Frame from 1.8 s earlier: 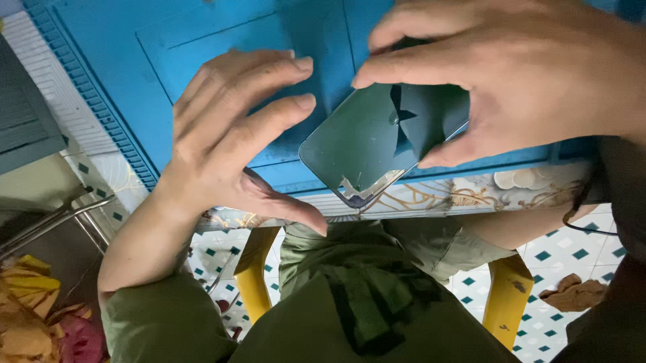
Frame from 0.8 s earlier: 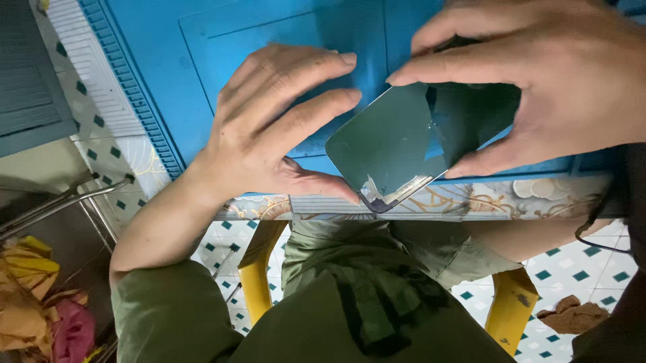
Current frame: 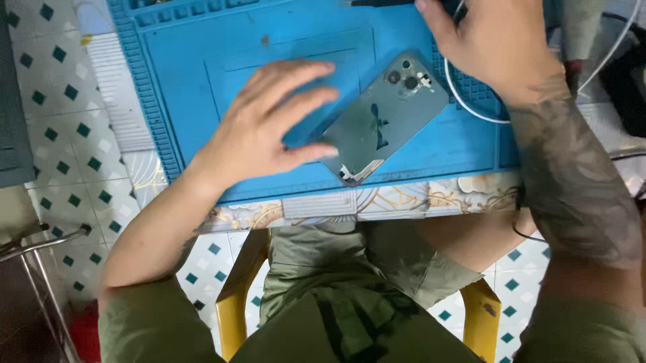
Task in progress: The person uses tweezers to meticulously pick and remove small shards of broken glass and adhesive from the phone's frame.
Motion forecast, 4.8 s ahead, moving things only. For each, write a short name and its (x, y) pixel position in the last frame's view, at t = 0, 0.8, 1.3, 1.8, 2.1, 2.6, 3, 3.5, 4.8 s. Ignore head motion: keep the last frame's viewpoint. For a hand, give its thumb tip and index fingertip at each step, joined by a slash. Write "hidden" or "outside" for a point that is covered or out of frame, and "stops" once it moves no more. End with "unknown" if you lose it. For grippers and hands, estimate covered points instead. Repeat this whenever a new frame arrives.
green smartphone with cracked back: (382, 119) (374, 129) (298, 155) (311, 149) (310, 147) (299, 145) (296, 149) (292, 151) (296, 155)
silver metal tweezers: hidden (525, 209) (529, 184) (416, 205) (406, 228) (406, 221) (389, 222) (387, 226) (374, 229)
left hand: (341, 157)/(337, 96) (352, 110)/(418, 146) (278, 175)/(323, 128) (324, 192)/(339, 116) (323, 200)/(345, 146) (297, 201)/(341, 164) (287, 199)/(336, 169) (286, 199)/(335, 168) (281, 202)/(340, 168)

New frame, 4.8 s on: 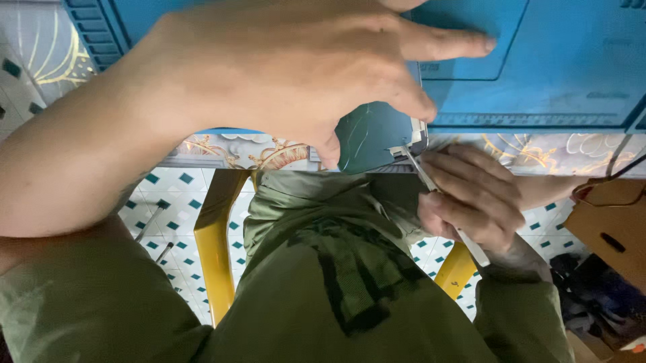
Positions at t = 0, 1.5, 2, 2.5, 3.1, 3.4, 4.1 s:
green smartphone with cracked back: (359, 79) (365, 85) (363, 88) (362, 91) (364, 87) (368, 90) (369, 85)
silver metal tweezers: (447, 206) (452, 212) (428, 202) (421, 198) (443, 216) (427, 213) (438, 223)
left hand: (316, 150)/(426, 113) (329, 166)/(420, 118) unknown
right hand: (422, 195)/(430, 198) (436, 198)/(443, 199) (415, 194)/(420, 194) (401, 197)/(413, 193) (424, 198)/(432, 203) (404, 204)/(417, 201) (422, 209)/(424, 206)

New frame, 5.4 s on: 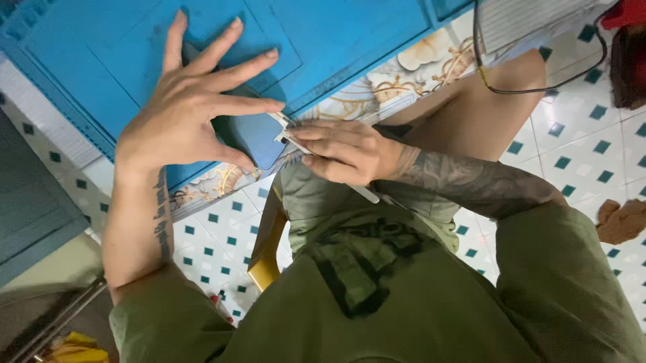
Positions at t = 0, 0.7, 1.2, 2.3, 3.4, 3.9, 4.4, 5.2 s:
green smartphone with cracked back: (228, 103) (233, 106) (231, 105) (230, 105) (250, 124) stops
silver metal tweezers: (331, 168) (344, 169) (336, 166) (333, 170) (341, 141) (331, 140) (332, 145) (336, 148)
left hand: (261, 169)/(285, 105) (258, 169)/(287, 108) (257, 167)/(286, 107) (255, 169)/(283, 106) (298, 154)/(270, 89) (296, 148)/(269, 91) (299, 152)/(272, 89) (297, 152)/(270, 94)
right hand: (303, 160)/(317, 159) (309, 160)/(325, 164) (304, 155)/(328, 167) (317, 151)/(314, 159) (322, 134)/(322, 135) (315, 139)/(313, 134) (314, 143)/(318, 143) (318, 148)/(320, 146)

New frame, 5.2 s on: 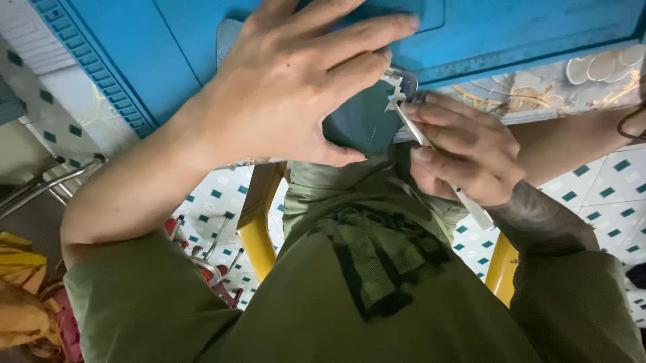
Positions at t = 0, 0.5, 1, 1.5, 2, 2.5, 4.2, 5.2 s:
silver metal tweezers: (443, 165) (431, 159) (439, 170) (445, 169) (477, 182) (478, 180) (531, 169) (522, 181)
left hand: (367, 141)/(372, 57) (361, 142)/(372, 58) (360, 145)/(373, 60) (384, 123)/(373, 65) (392, 77)/(386, 90) (400, 57)/(389, 57) unknown
right hand: (414, 155)/(420, 155) (410, 153)/(412, 148) (412, 158)/(419, 156) (424, 159)/(431, 160) (452, 170)/(463, 167) (453, 165)/(467, 167) (498, 156)/(513, 140) (495, 163)/(515, 153)

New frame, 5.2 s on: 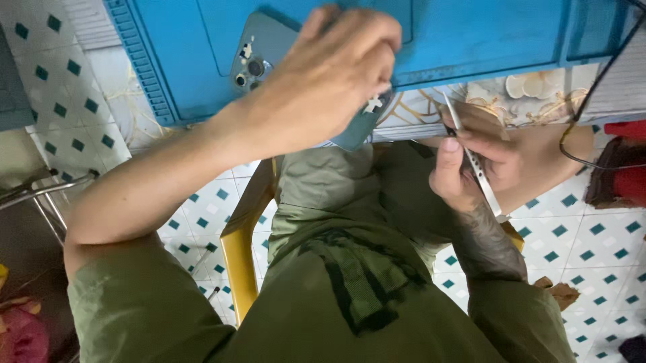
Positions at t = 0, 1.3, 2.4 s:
silver metal tweezers: (472, 157) (473, 154) (415, 162)
left hand: (382, 80)/(375, 72) (437, 67)/(390, 32) (324, 169)/(312, 78)
right hand: (450, 142)/(466, 135) (448, 137)/(455, 122) (392, 161)/(390, 139)

